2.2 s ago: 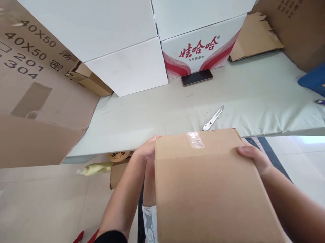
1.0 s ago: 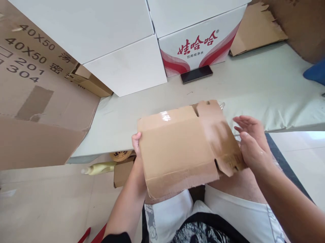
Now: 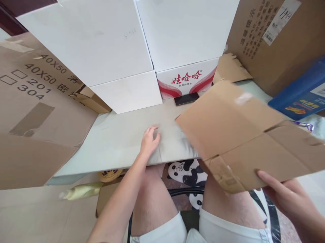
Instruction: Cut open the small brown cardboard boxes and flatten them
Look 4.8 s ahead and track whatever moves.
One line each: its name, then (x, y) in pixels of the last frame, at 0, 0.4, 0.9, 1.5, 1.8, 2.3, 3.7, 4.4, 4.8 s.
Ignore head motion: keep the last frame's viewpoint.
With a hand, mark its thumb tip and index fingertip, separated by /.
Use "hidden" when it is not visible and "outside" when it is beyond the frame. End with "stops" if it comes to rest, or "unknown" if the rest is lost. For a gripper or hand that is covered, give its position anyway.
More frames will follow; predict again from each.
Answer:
small brown cardboard box: (246, 138) (265, 65) (229, 72) stops
small brown cardboard box: (92, 101) (92, 101) (92, 101) (92, 101) (92, 101) (95, 108) (168, 135) (170, 134) (172, 135)
left hand: (159, 134)/(159, 129) (164, 139)/(163, 132) (165, 140)/(163, 132) (159, 139)/(163, 134) (112, 121)/(109, 111) (83, 119)/(85, 114) (132, 142)/(135, 143) (146, 147)/(145, 125) (147, 145)/(149, 126)
right hand: (255, 170)/(256, 175) (251, 102)/(255, 100) (207, 112)/(210, 110) (163, 141)/(162, 135) (163, 142)/(163, 136) (163, 142)/(163, 136) (194, 135)/(190, 124) (190, 140)/(190, 128) (190, 132)/(183, 121)

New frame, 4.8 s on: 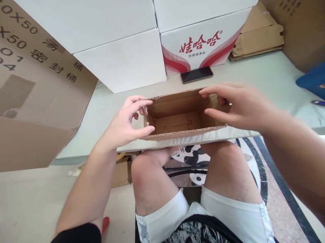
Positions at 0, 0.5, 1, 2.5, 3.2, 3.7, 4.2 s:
small brown cardboard box: (180, 116) (179, 117) (178, 118) (179, 120) (180, 113) (183, 116) (185, 109)
left hand: (152, 127)/(153, 105) (144, 117)/(156, 100) (154, 123)/(158, 119) (136, 119)/(154, 130) (143, 111)/(151, 112) (157, 125)/(161, 127) (178, 140)/(176, 141)
right hand: (206, 111)/(197, 98) (197, 101)/(187, 104) (201, 119)/(198, 108) (210, 115)/(201, 113) (204, 114)/(200, 109) (208, 97)/(203, 103) (193, 102)/(195, 87)

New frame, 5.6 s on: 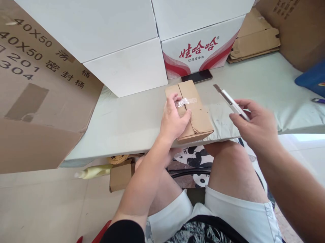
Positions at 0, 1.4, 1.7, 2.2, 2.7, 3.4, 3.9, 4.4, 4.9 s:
white utility knife: (232, 103) (201, 113) (202, 111) (200, 111) (194, 116) (197, 123) (243, 129) (218, 117) (224, 109)
left hand: (188, 111)/(180, 95) (190, 111)/(177, 99) (190, 110)/(177, 100) (179, 110)/(179, 102) (180, 110)/(180, 104) (180, 111)/(179, 104) (185, 112)/(179, 103) (187, 118)/(175, 101) (192, 121)/(179, 100)
right hand: (231, 115)/(229, 104) (196, 115)/(191, 108) (192, 109)/(189, 103) (187, 107)/(187, 104) (186, 113)/(185, 107) (189, 119)/(187, 116) (225, 122)/(224, 113) (219, 121)/(219, 109) (214, 136)/(215, 123)

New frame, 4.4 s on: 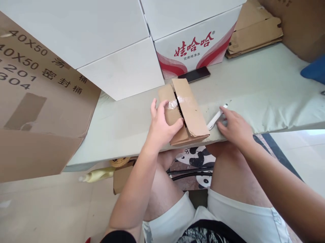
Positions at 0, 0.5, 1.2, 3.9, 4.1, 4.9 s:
small brown cardboard box: (184, 112) (187, 110) (180, 113) (203, 197) (207, 205) (186, 165)
left hand: (183, 121)/(170, 103) (187, 124)/(173, 102) (190, 149)/(188, 148) (151, 166)/(165, 150) (154, 176)/(168, 170) (144, 147)/(158, 138)
right hand: (219, 121)/(219, 108) (211, 139)/(211, 126) (191, 139)/(183, 134) (254, 171)/(219, 145) (259, 182)/(216, 150) (219, 142)/(223, 121)

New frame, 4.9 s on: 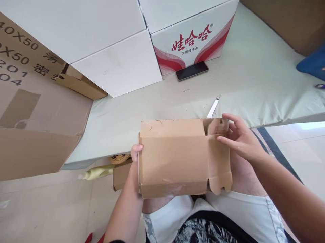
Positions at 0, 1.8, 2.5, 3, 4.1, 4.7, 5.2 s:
small brown cardboard box: (184, 157) (245, 21) stops
left hand: (143, 143)/(157, 134) (176, 111)/(174, 104) (178, 111)/(176, 104) (178, 110)/(176, 104) (172, 102)/(173, 104) (170, 105)/(171, 106) (152, 98)/(154, 97)

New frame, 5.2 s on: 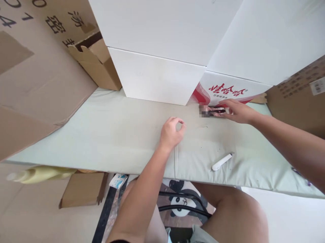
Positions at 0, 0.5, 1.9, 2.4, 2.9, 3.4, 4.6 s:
small brown cardboard box: (97, 63) (97, 63) (173, 158) (185, 135) (183, 143) (186, 142) (179, 105)
left hand: (182, 124)/(184, 125) (119, 123)/(125, 124) (163, 117)/(156, 109) (184, 116)/(176, 105) (190, 124)/(177, 111) (180, 124)/(181, 121) (161, 112)/(173, 122)
right hand: (220, 114)/(218, 104) (140, 107)/(131, 100) (217, 197)/(216, 214) (226, 151)/(224, 155) (215, 164)/(212, 158) (210, 163)/(214, 143) (221, 141)/(224, 119)

